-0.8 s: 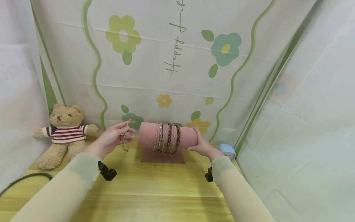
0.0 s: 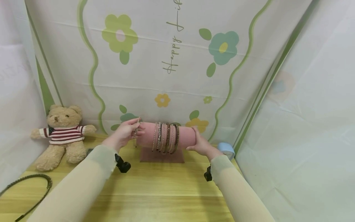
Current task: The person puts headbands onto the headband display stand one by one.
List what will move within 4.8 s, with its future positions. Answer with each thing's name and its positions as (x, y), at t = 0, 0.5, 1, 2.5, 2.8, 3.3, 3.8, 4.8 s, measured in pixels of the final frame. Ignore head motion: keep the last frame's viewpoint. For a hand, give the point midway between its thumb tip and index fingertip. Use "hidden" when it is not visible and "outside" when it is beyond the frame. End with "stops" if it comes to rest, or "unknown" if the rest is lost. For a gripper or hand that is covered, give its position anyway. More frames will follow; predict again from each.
thin gold headband: (136, 133) (141, 134) (143, 136) (151, 137) stops
left hand: (138, 121) (144, 121) (146, 123) (153, 132) (153, 132) (136, 128) (79, 141) unknown

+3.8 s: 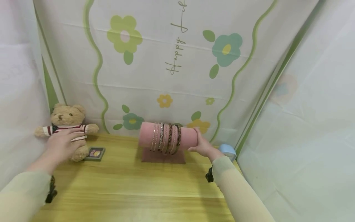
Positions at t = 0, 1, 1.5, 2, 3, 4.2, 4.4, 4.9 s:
dark beaded headband: hidden hidden hidden (52, 193) (101, 164) (137, 134) (140, 133) (145, 134)

